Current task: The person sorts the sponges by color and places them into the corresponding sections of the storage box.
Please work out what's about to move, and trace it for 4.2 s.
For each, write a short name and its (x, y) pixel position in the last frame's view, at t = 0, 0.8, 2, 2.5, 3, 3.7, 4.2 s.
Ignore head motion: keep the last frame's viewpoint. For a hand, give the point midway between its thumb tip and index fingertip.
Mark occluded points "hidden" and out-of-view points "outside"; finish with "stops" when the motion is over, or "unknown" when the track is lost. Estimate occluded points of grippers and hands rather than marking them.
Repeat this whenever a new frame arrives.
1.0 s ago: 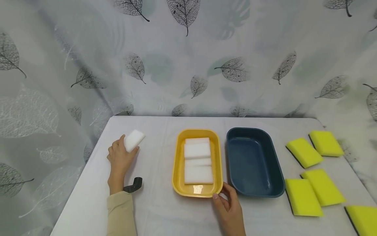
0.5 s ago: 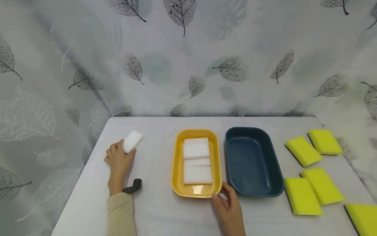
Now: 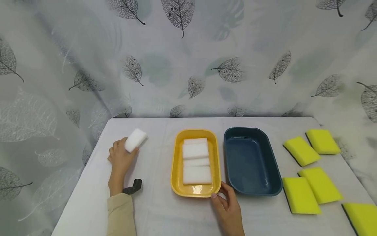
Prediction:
white sponge: (135, 140) (164, 136) (196, 162) (196, 166) (194, 165) (188, 166) (181, 164)
yellow plastic tray: (196, 163) (196, 163) (196, 163) (196, 163) (195, 163) (187, 162) (182, 160)
left hand: (134, 143) (162, 140) (194, 165) (193, 168) (191, 166) (185, 159) (186, 158)
right hand: (217, 187) (216, 187) (217, 187) (216, 187) (214, 185) (206, 184) (200, 181)

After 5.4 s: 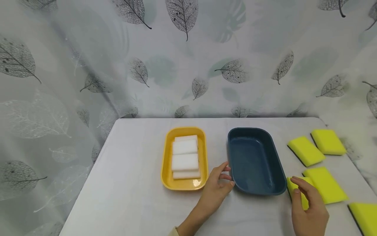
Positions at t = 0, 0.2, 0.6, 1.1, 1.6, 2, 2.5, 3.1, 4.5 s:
yellow scouring sponge: (301, 192) (301, 192) (303, 194) (303, 194) (305, 194) (307, 183) (298, 165) (269, 160) (250, 177)
right hand: (296, 183) (307, 189) (303, 197) (301, 200) (308, 198) (313, 183) (302, 164) (272, 162) (250, 181)

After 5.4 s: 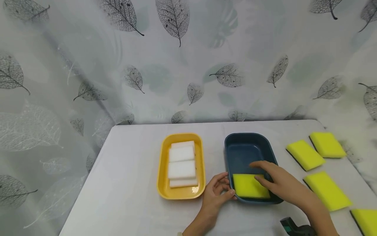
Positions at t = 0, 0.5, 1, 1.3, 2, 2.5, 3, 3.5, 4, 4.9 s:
yellow scouring sponge: (305, 155) (305, 155) (300, 152) (302, 153) (302, 153) (285, 141) (252, 155) (250, 160) (246, 162) (247, 166)
right hand: (253, 172) (271, 154) (298, 147) (306, 150) (306, 154) (288, 143) (257, 159) (253, 164) (250, 167) (254, 165)

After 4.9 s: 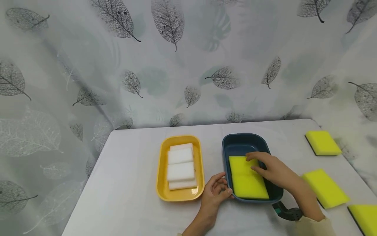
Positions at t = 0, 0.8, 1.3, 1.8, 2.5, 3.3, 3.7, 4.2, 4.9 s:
yellow scouring sponge: (326, 188) (326, 188) (322, 187) (319, 186) (310, 171) (281, 140) (267, 138) (246, 142) (241, 147)
right hand: (251, 165) (295, 157) unknown

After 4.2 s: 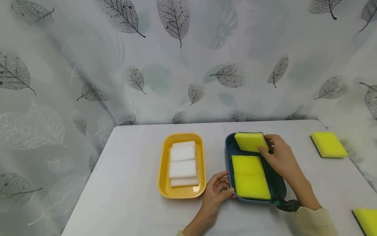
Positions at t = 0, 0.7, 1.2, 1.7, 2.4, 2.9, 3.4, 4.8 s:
yellow scouring sponge: (251, 142) (245, 146) (245, 144) (243, 148) stops
right hand: (264, 142) (257, 143) (258, 141) (256, 147) (258, 153) (260, 157) (274, 163) unknown

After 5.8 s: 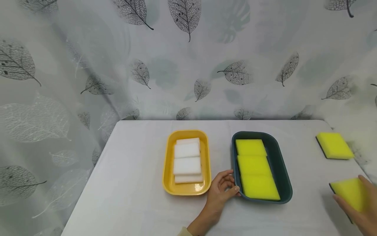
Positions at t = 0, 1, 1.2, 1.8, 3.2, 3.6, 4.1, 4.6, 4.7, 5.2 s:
yellow scouring sponge: (351, 195) (283, 168) (276, 168) (262, 171) (263, 176) stops
yellow scouring sponge: (335, 146) (335, 146) (335, 146) (335, 146) (335, 146) (334, 146) (334, 146) (333, 146) (331, 146) (316, 144)
right hand: (351, 184) (276, 165) (270, 167) (256, 173) (309, 143) (343, 144) (340, 150) (339, 150) (336, 149) (321, 146)

